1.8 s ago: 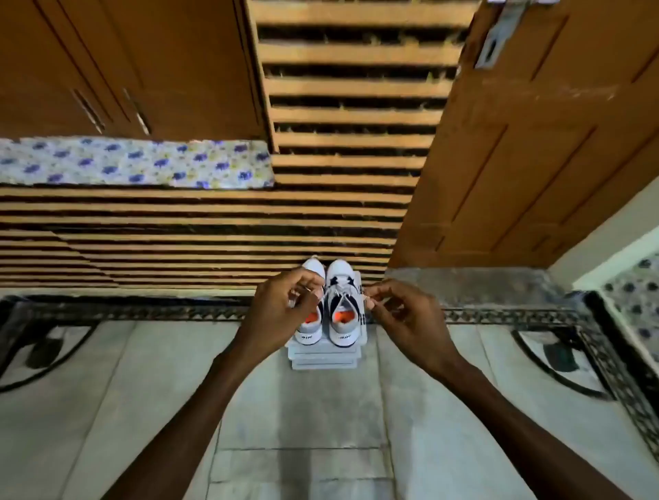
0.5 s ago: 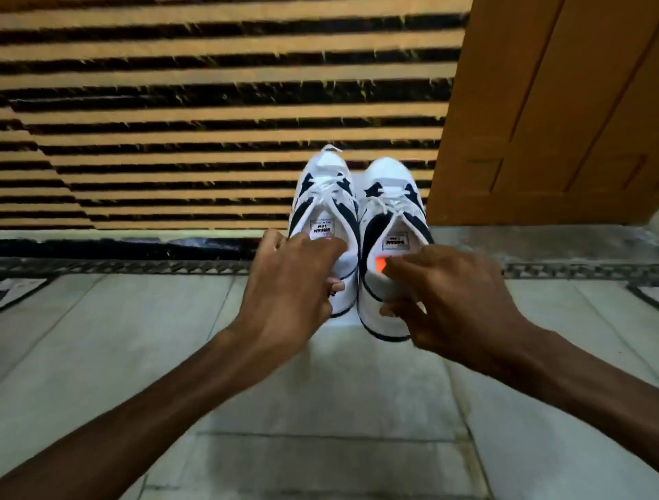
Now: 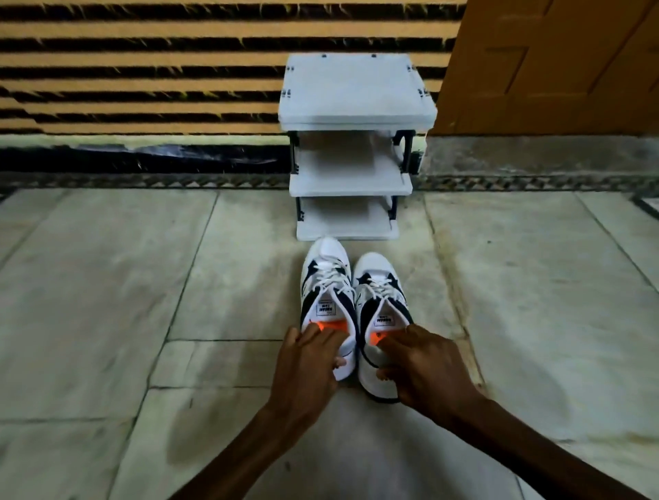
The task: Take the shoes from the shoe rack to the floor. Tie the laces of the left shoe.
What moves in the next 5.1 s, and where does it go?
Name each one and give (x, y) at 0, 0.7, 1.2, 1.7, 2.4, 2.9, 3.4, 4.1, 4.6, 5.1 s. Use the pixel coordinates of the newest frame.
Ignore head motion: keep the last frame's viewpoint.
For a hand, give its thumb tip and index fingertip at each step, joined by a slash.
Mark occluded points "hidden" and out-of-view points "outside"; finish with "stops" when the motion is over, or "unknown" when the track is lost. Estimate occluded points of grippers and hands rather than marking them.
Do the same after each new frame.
white and black sneaker: (327, 304) (330, 300) (328, 296) (315, 301) (317, 300) (323, 303) (331, 312) (315, 299) (317, 303) (317, 303)
white and black sneaker: (382, 322) (376, 294) (374, 282) (411, 289) (406, 281) (406, 281) (406, 281) (421, 290) stops
left hand: (336, 370)/(349, 350) (326, 297)/(316, 286) (321, 291)/(320, 277) (303, 298)/(306, 280) (306, 270)/(301, 288) (306, 271)/(309, 284) (338, 302)/(323, 293) (305, 282)/(305, 277) (308, 288)/(309, 282) (305, 264)/(307, 273)
right hand: (397, 384)/(389, 366) (359, 291)/(370, 297) (361, 304)/(365, 297) (404, 313)/(403, 292) (319, 279)/(322, 285) (338, 275)/(330, 277) (350, 303)/(352, 280) (408, 334)/(415, 283) (414, 321)/(412, 292) (322, 279)/(333, 296)

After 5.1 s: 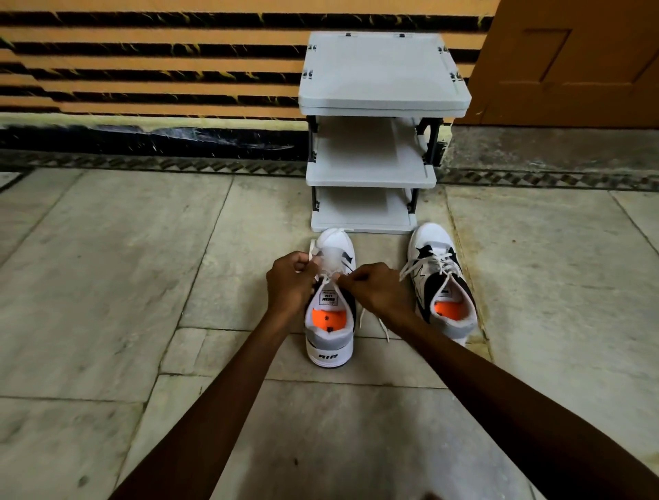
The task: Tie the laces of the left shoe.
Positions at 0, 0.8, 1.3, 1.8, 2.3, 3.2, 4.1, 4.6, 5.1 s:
left hand: (319, 257)/(321, 266) (336, 203)/(318, 225) (313, 242)/(326, 244) (320, 262)/(320, 260) (328, 280)/(330, 274) (327, 247)/(326, 248) (312, 267)/(319, 270) (319, 278)/(315, 277) (293, 283)/(300, 281)
right hand: (337, 273)/(347, 290) (326, 262)/(333, 270) (321, 249)/(332, 264) (354, 229)/(346, 241) (345, 236)/(350, 241) (349, 238)/(350, 237) (372, 291)/(366, 251) (337, 283)/(341, 279) (364, 293)/(358, 290)

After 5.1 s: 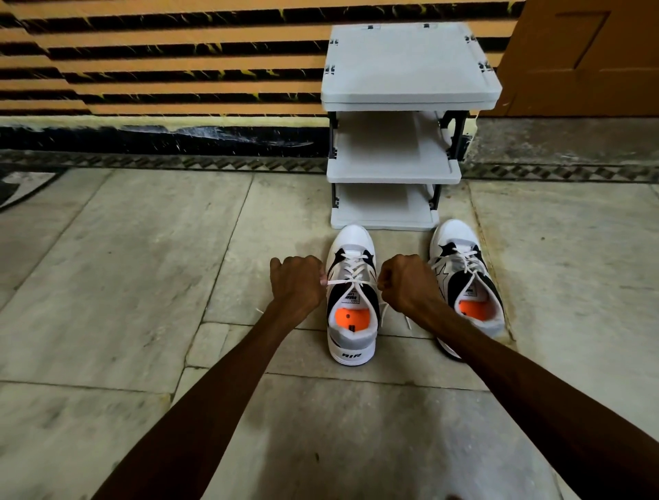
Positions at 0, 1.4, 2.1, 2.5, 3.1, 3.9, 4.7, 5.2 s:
left hand: (315, 280)/(321, 278) (345, 285)/(341, 283) (334, 283)/(330, 287) (334, 253)/(344, 253) (342, 248)/(340, 240) (357, 273)/(352, 241) (343, 262)/(355, 253) (343, 274)/(358, 259)
right hand: (387, 292)/(381, 288) (366, 293)/(368, 287) (385, 291)/(382, 293) (375, 251)/(372, 263) (361, 237)/(357, 247) (350, 259)/(351, 244) (362, 286)/(348, 260) (364, 284)/(350, 264)

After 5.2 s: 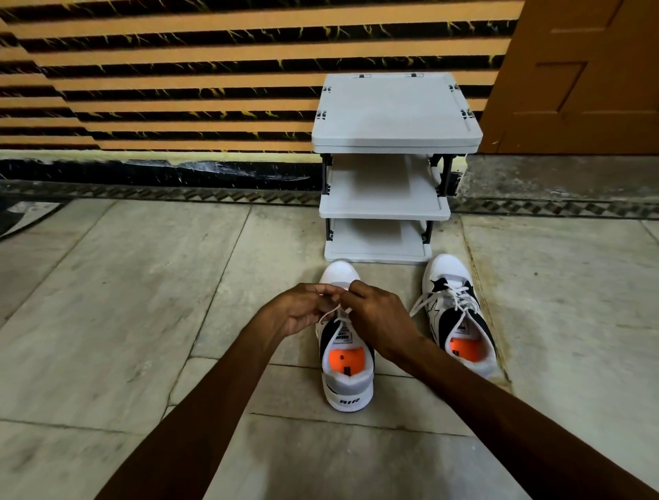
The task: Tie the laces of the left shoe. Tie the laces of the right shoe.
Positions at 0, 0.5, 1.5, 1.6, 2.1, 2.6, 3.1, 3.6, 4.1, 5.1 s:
white and black sneaker: (345, 335) (345, 337) (343, 336) (343, 336) (342, 338) (343, 339) (344, 339) (341, 339) (330, 312) (335, 314)
white and black sneaker: (458, 323) (458, 323) (458, 323) (458, 323) (458, 323) (458, 323) (458, 323) (458, 323) (458, 323) (440, 325)
left hand: (332, 310)/(347, 296) (317, 309)/(317, 310) (310, 295)/(296, 296) (308, 293)/(295, 293) (311, 302)/(308, 311) (316, 301)/(310, 311) (316, 301)/(309, 312) (320, 315)/(324, 317) (320, 319)/(324, 292) (362, 321)/(349, 276)
right hand: (353, 322)/(339, 301) (382, 329)/(374, 332) (366, 300)/(363, 323) (366, 301)/(364, 325) (365, 293)/(361, 318) (374, 309)/(370, 332) (378, 310)/(371, 333) (350, 359)/(364, 324) (341, 319)/(348, 292) (423, 335)/(443, 299)

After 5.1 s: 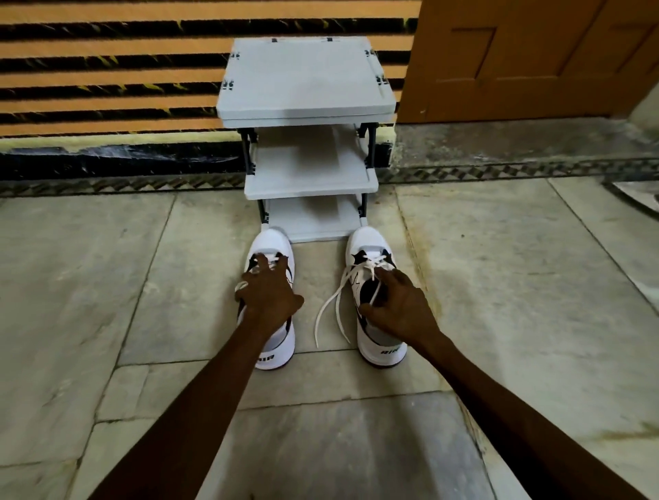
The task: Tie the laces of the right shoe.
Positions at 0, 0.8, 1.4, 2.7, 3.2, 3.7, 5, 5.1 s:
white and black sneaker: (375, 296) (366, 298) (353, 313) stops
left hand: (300, 302)/(284, 258) (352, 279)/(365, 271) (344, 270)/(327, 296) (343, 262)/(341, 263) (343, 264)/(341, 272) (362, 281)/(347, 271) (296, 276)/(283, 275) (292, 287)/(287, 274)
right hand: (358, 308)/(376, 270) (379, 300)/(383, 278) (347, 288)/(359, 302) (350, 281)/(357, 284) (356, 262)/(359, 277) (358, 271)/(360, 268) (385, 264)/(385, 283) (387, 272)/(389, 294)

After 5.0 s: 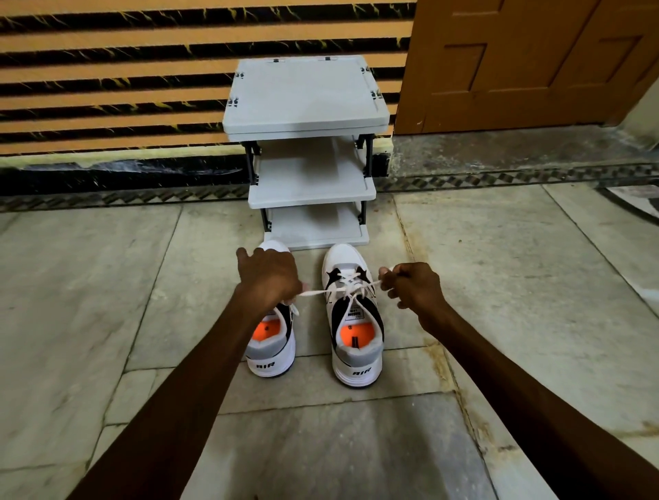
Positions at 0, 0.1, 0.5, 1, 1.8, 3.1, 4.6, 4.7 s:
left hand: (298, 279)/(285, 279) (294, 291)/(289, 278) (353, 294)/(351, 293) (318, 299)/(324, 301) (319, 306)/(318, 295) (346, 286)/(342, 264) (342, 294)/(339, 270) (340, 293)/(336, 271)
right hand: (383, 267)/(383, 285) (385, 275)/(387, 296) (362, 295)/(365, 295) (390, 300)/(379, 300) (394, 311)/(382, 307) (361, 268)/(354, 272) (349, 291)/(344, 260) (351, 297)/(338, 268)

